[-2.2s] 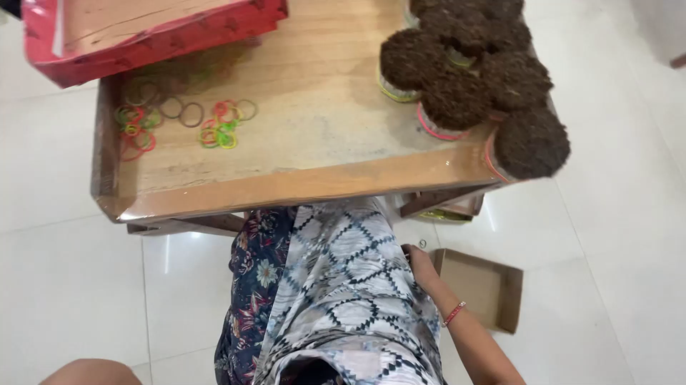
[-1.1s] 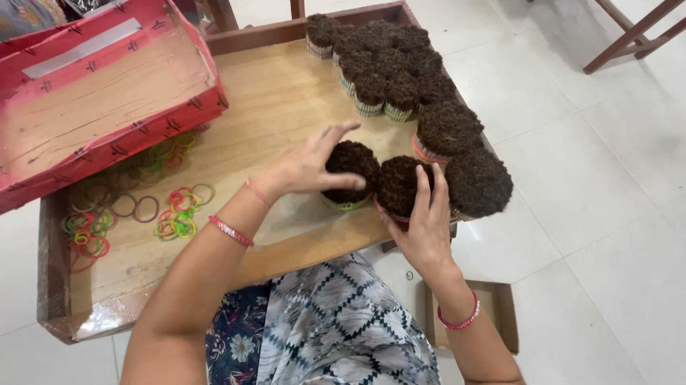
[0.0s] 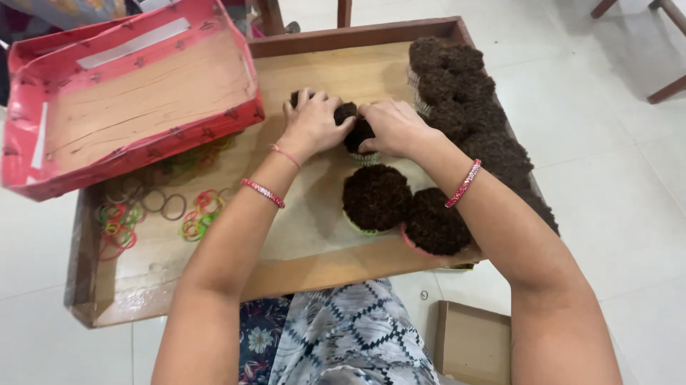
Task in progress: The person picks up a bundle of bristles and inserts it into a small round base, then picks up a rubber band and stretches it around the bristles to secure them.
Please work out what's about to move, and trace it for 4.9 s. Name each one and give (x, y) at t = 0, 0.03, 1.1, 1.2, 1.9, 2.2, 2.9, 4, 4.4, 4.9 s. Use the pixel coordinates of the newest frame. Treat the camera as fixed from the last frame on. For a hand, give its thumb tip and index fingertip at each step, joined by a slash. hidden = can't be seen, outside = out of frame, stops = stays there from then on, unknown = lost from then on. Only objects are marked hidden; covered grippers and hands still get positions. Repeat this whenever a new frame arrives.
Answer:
large bristle bundle with yellow band: (376, 199) (376, 199) (340, 79) (328, 72) stops
bunch of three small bristle bundles: (343, 122) (341, 127) (257, 219) (258, 216) (269, 198) (273, 205) (266, 203) (264, 213) (271, 231) (275, 225)
left hand: (353, 126)/(340, 109) (350, 129)/(336, 114) (240, 261)/(200, 213) (235, 254)/(196, 210) (258, 232)/(234, 205) (261, 226)/(237, 185) (275, 243)/(249, 219) (274, 233)/(220, 174) (274, 234)/(235, 187) (246, 232)/(216, 193)
right hand: (363, 149)/(368, 118) (361, 151)/(363, 121) (307, 163)/(314, 120) (296, 199)/(311, 155) (293, 245)/(296, 162) (303, 243)/(304, 142) (305, 245)/(313, 177) (299, 221)/(299, 143) (302, 266)/(325, 174) (303, 255)/(335, 171)

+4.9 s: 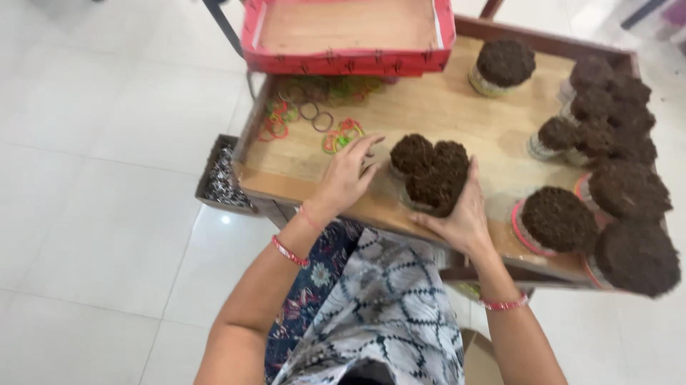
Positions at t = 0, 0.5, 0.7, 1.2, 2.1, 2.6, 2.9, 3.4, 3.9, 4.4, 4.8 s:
bunch of three small bristle bundles: (430, 173) (430, 165) (430, 165) (430, 165) (430, 165) (430, 165) (430, 165) (429, 157) (431, 155) (442, 151) (440, 157)
yellow rubber band: hidden (346, 146) (329, 135) (393, 203) (326, 174) (403, 238) (434, 152) (412, 191) (412, 185) (424, 180) (429, 187)
light green rubber band: hidden hidden (334, 123) (382, 178) (387, 146) stops
left hand: (379, 173)/(379, 128) (343, 146)/(347, 135) (327, 136)/(327, 125) (371, 200)/(374, 187) (310, 175)/(307, 153) (343, 241)/(354, 228) (365, 169)/(394, 141) (382, 136)/(403, 116) (383, 138)/(406, 116) (385, 141)/(390, 125) (406, 178)/(405, 129)
right hand: (412, 217)/(481, 157) (447, 206)/(490, 169) (462, 204)/(498, 176) (370, 214)/(380, 180) (324, 183)/(325, 155) (470, 260)/(461, 245) (465, 222)/(481, 178) (453, 199)/(479, 133) (448, 196)/(471, 134) (449, 192)/(460, 150) (473, 192)/(470, 176)

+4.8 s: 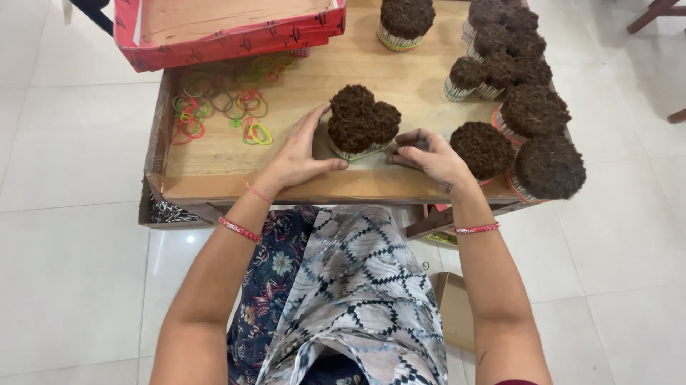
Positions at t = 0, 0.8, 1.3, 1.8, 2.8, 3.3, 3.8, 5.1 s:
bunch of three small bristle bundles: (361, 123) (347, 135) (371, 137) (357, 141) (345, 138) (357, 134) (359, 128) (346, 129)
left hand: (336, 152)/(322, 104) (352, 177)/(309, 102) (321, 151)/(289, 82) (344, 180)/(331, 93) (336, 178)/(321, 99) (326, 150)/(300, 108) (331, 141)/(291, 94) (338, 166)/(320, 91)
right hand: (403, 149)/(398, 135) (362, 181)/(366, 95) (359, 180)/(400, 115) (364, 186)/(392, 101) (348, 185)/(377, 93) (344, 174)/(395, 96) (345, 159)/(390, 95) (345, 168)/(376, 87)

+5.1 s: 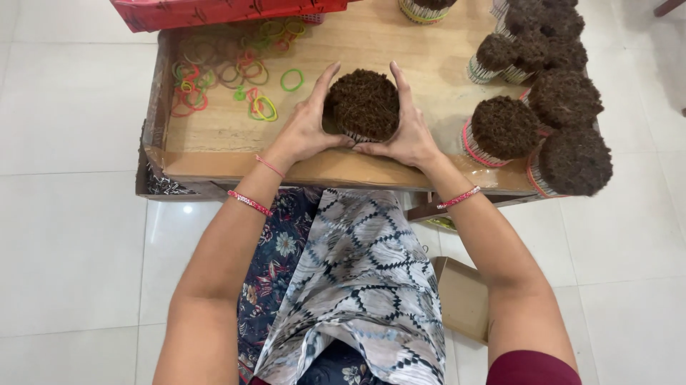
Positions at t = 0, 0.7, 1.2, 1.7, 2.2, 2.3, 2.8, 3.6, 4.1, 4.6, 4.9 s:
bunch of three small bristle bundles: (362, 106) (392, 132) (394, 142) (405, 135) (411, 115) (412, 108) (374, 105) (387, 108) (404, 120) (400, 106) (373, 100)
brown rubber band: hidden hidden (388, 173) (388, 183) (305, 136) (291, 128) (265, 130) stops
left hand: (350, 145)/(337, 62) (392, 171)/(438, 152) (373, 174)/(385, 160) (375, 203)/(383, 195) (359, 192)/(359, 184) (313, 139)/(312, 127) (335, 125)/(332, 55) (371, 139)/(365, 38) (412, 186)/(440, 152) (337, 122)/(344, 89) (333, 106)/(324, 56)
right hand: (358, 148)/(399, 61) (408, 160)/(392, 142) (428, 161)/(391, 142) (444, 154)/(396, 127) (430, 135)/(408, 107) (411, 137)/(431, 97) (375, 154)/(442, 70) (384, 142)/(413, 81) (424, 154)/(400, 139) (376, 142)/(456, 89) (379, 154)/(443, 79)

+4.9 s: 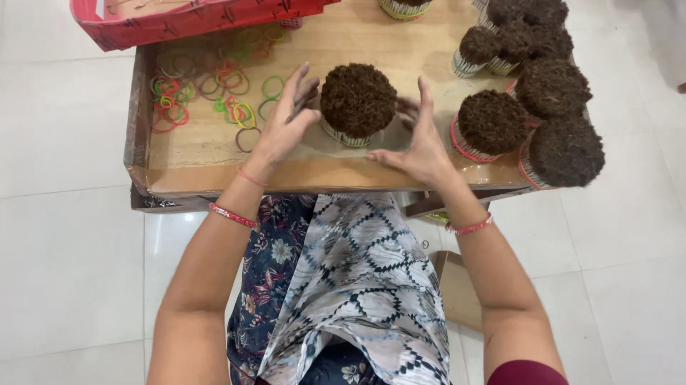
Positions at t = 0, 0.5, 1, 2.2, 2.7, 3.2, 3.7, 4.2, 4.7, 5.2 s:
bunch of three small bristle bundles: (357, 104) (353, 109) (384, 122) (392, 131) (406, 113) (372, 118) (363, 113) (369, 124) (363, 112) (379, 128)
dark olive rubber band: hidden hidden hidden (378, 180) (300, 145) (283, 121) stops
left hand: (317, 113)/(305, 63) (346, 151)/(330, 58) (373, 140)/(382, 67) (381, 201)/(388, 175) (302, 152)/(303, 141) (339, 98)/(336, 80) (326, 87)/(332, 72) (396, 81)/(381, 34) (345, 90)/(329, 60) (396, 95)/(378, 45)
right hand: (367, 158)/(426, 77) (355, 156)/(386, 53) (392, 141)/(378, 113) (423, 147)/(372, 125) (396, 141)/(426, 96) (398, 108)/(430, 86) (408, 100)/(400, 87) (429, 111)/(397, 94) (416, 89)/(388, 82) (420, 121)/(396, 108)

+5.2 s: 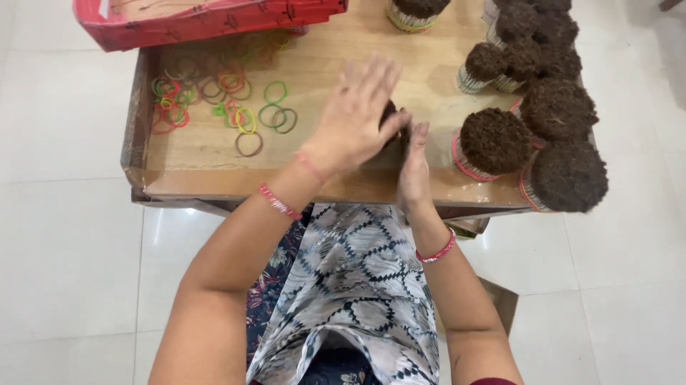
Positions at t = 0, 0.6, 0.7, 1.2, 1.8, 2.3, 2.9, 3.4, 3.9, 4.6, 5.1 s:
bunch of three small bristle bundles: (386, 135) (361, 126) (363, 133) (374, 134) (374, 134) (374, 134) (374, 134) (374, 134) (374, 134) (376, 130) (377, 114)
bright green rubber band: hidden hidden hidden hidden (342, 130) (343, 204) (354, 216) (373, 121) (379, 146) (367, 163) hidden
left hand: (405, 103)/(391, 51) (363, 167)/(336, 73) (362, 173)/(343, 78) (243, 114)/(243, 103) (340, 119)/(343, 110) (330, 206)/(331, 178) (321, 215)/(322, 195) (310, 148)/(340, 124) (324, 135)/(357, 88) (325, 113)/(337, 95) (359, 153)/(366, 124)
right hand: (428, 129)/(405, 114) (362, 167)/(389, 98) (370, 171)/(396, 106) (460, 380)/(442, 377) (439, 304)/(429, 289) (367, 206)/(361, 199) (387, 207)/(379, 204) (415, 163)/(411, 133) (419, 188)/(417, 117) (399, 173)/(401, 120) (383, 170)/(400, 132)

